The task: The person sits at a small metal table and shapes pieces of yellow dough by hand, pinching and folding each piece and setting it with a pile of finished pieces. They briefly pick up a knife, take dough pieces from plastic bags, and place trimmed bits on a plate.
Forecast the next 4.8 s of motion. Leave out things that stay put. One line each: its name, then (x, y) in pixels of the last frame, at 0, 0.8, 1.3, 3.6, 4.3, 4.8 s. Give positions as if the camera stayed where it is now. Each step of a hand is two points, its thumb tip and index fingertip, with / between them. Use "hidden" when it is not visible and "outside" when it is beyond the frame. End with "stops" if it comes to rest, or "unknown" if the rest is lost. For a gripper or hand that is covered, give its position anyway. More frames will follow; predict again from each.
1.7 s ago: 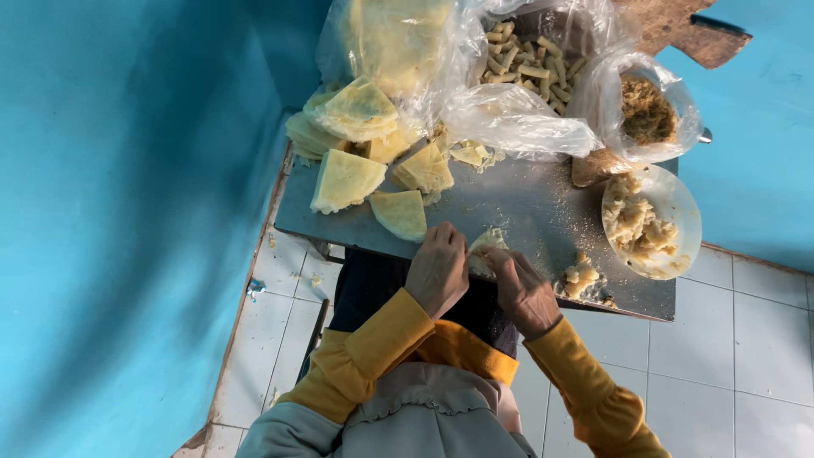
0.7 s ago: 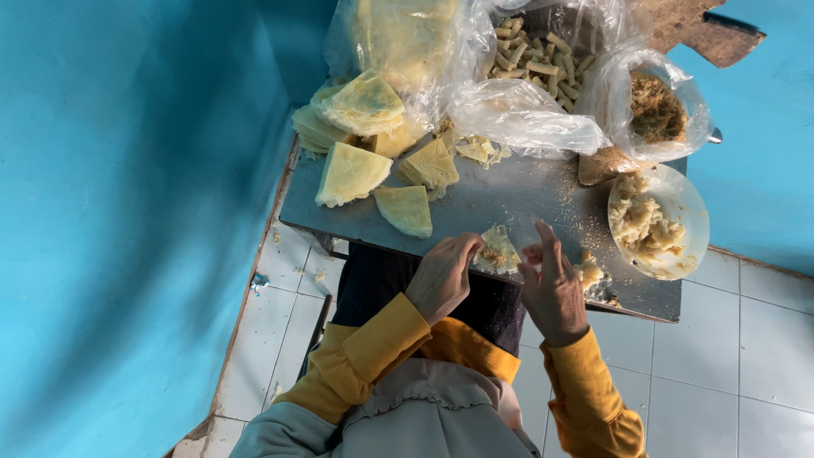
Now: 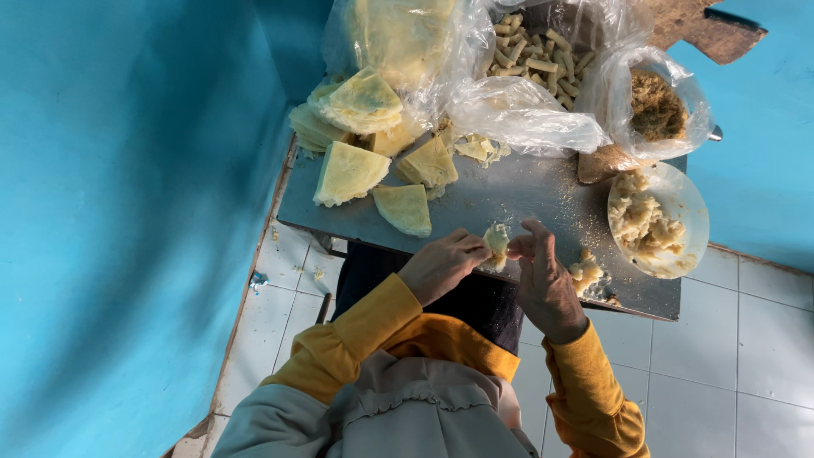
thin yellow dough wrapper: (496, 248) (499, 237) (499, 236) outside stops
thin yellow dough wrapper: (404, 207) (404, 207) (404, 207) (404, 207) (445, 194) (518, 208)
left hand: (471, 265)/(486, 255) (482, 260)/(486, 247) (481, 252)/(483, 245) (397, 229)/(399, 198) (399, 247)/(409, 218) (484, 229)/(480, 209)
right hand: (525, 260)/(524, 224) (499, 260)/(510, 228) (498, 254)/(515, 220) (441, 212)/(441, 162) (469, 191)/(477, 162) (538, 214)/(543, 181)

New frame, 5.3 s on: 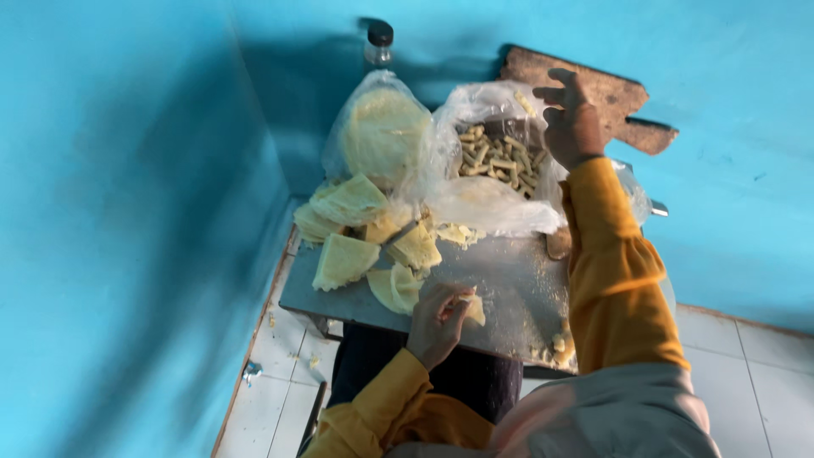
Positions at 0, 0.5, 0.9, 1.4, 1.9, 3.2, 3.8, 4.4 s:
thin yellow dough wrapper: (473, 309) (466, 285) (486, 305) (518, 308) (484, 320) (486, 329) stops
thin yellow dough wrapper: hidden hidden hidden (465, 310) (405, 283) stops
left hand: (467, 300)/(470, 290) (463, 288)/(462, 268) (487, 312)/(480, 280) (452, 306)/(450, 284) (453, 323)/(457, 303) (465, 354)/(469, 339) (470, 351)/(472, 337) (460, 350)/(464, 339)
right hand: (536, 101)/(540, 49) (513, 223)/(518, 189) (483, 307)/(512, 258) (536, 300)/(565, 257) (535, 320)/(551, 283) (509, 340)/(487, 310) (529, 339)/(495, 307) (560, 291)/(548, 286)

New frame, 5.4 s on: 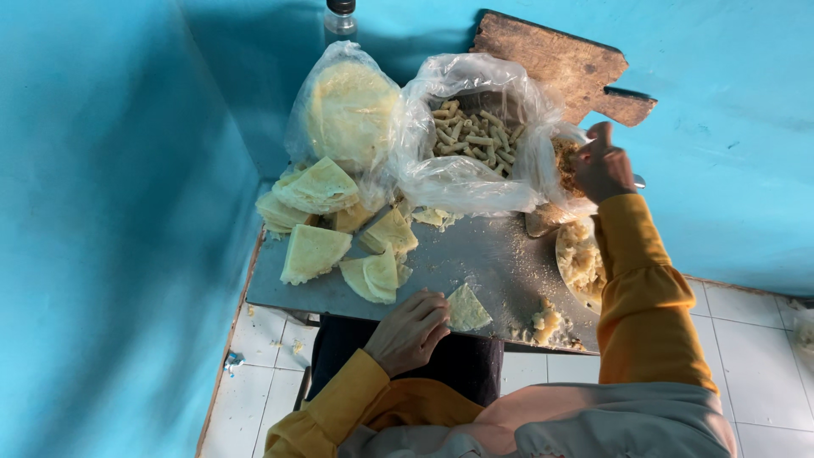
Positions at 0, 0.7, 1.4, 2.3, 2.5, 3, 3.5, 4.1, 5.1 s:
thin yellow dough wrapper: (467, 309) (459, 305) (457, 307) (471, 305) (473, 304) (470, 295) (469, 293) (472, 289) (466, 280)
left hand: (445, 329)/(445, 316) (444, 311)/(438, 306) (447, 309)/(443, 303) (455, 322)/(462, 309) (458, 324)/(467, 309) (457, 317)/(464, 304) (455, 315)/(457, 304) (452, 309)/(454, 299) (413, 276)/(411, 242)
right hand: (566, 141)/(582, 111) (462, 301)/(471, 279) (461, 315)/(466, 279) (496, 315)/(498, 275) (500, 311)/(494, 274) (472, 309)/(477, 273) (472, 309)/(479, 278) (472, 306)/(483, 271) (469, 280)/(479, 240)

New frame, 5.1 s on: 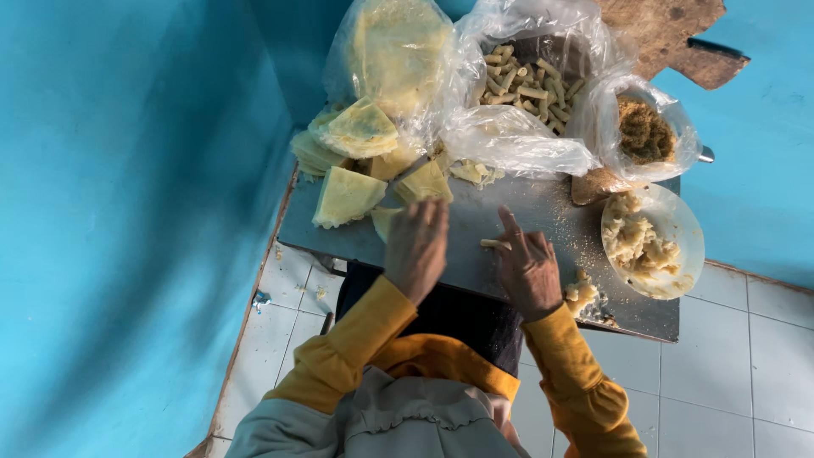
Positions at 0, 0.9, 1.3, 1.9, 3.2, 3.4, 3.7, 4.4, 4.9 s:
thin yellow dough wrapper: hidden (458, 243) (516, 244) (486, 267) (492, 271) (490, 269) (489, 272) stops
left hand: (441, 234)/(442, 199) (463, 249)/(461, 209) (499, 243)/(504, 237) (460, 283)/(473, 275) (472, 294)/(483, 284) (471, 293)/(483, 284) (467, 294)/(481, 285) (459, 292)/(466, 283) (464, 293)/(467, 282)
right hand: (498, 244)/(514, 203) (484, 243)/(497, 195) (522, 254)/(550, 211) (617, 332)/(589, 292) (500, 282)/(498, 254) (505, 285)/(481, 264) (502, 282)/(495, 250) (642, 123)/(636, 108) (643, 119)/(662, 98)

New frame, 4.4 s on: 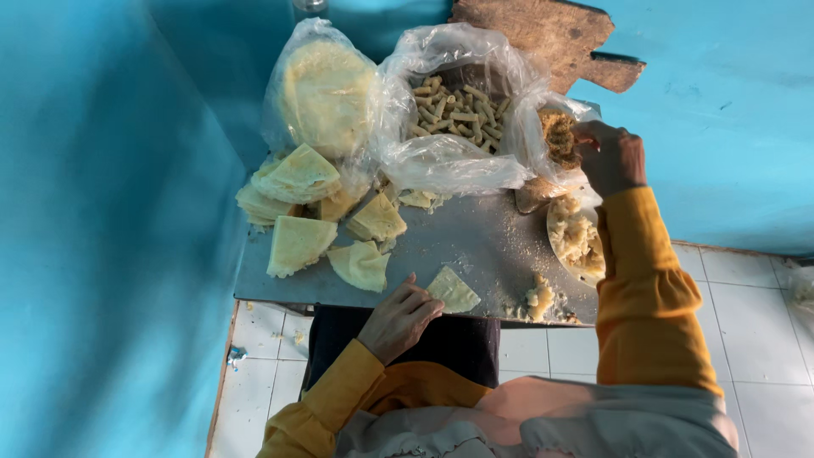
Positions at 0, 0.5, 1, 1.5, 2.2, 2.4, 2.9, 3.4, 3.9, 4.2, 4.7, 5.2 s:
thin yellow dough wrapper: (453, 291) (453, 291) (447, 290) (455, 285) (459, 283) (459, 284) (458, 280) (455, 278) (457, 277) (458, 272) (457, 267) (456, 262)
left hand: (435, 314)/(439, 305) (439, 314)/(440, 303) (445, 312)/(446, 303) (448, 302)/(443, 298) (449, 313)/(453, 296) (449, 313)/(453, 296) (450, 301)/(453, 292) (449, 308)/(449, 293) (453, 288)/(448, 282) (445, 294)/(444, 285) (451, 299)/(444, 287) (423, 271)/(415, 233)
right hand: (570, 129)/(562, 116) (571, 125)/(583, 105) (450, 287)/(452, 273) (472, 309)/(468, 284) (476, 308)/(469, 292) (483, 304)/(490, 271) (474, 299)/(475, 263) (465, 292)/(462, 252) (465, 288)/(465, 239) (465, 285)/(467, 246) (467, 286)/(458, 255) (460, 273)/(468, 227)

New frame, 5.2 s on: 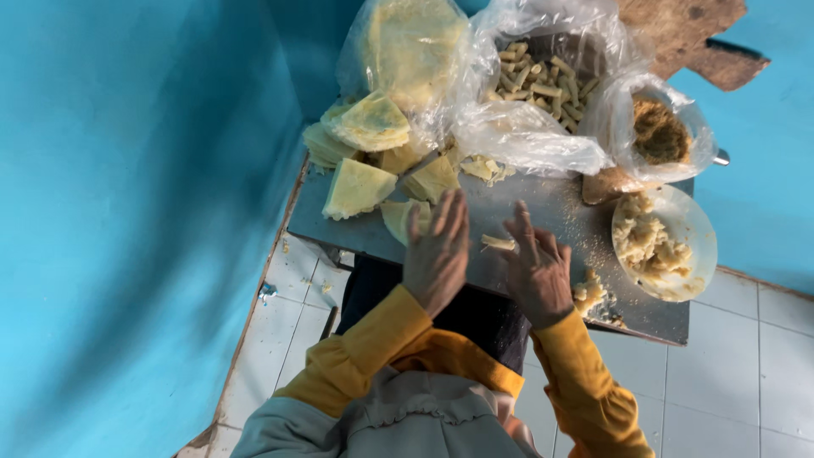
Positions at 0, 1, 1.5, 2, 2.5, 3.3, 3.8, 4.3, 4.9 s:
thin yellow dough wrapper: (401, 220) (481, 247) (495, 267) (495, 267) (495, 267) (495, 268) (500, 270) (490, 270) (490, 270)
left hand: (463, 245)/(462, 205) (469, 236)/(474, 230) (475, 265)/(472, 234) (470, 296)/(475, 280) (462, 291)/(473, 277) (471, 293)/(480, 278) (472, 293)/(481, 277) (461, 290)/(471, 276) (465, 281)/(460, 262)
right hand: (499, 255)/(518, 209) (499, 253)/(513, 205) (533, 264)/(559, 229) (624, 343)/(598, 306) (600, 324)/(568, 292) (516, 285)/(497, 268) (536, 280)/(508, 255) (643, 160)/(636, 142) (659, 123)/(680, 102)

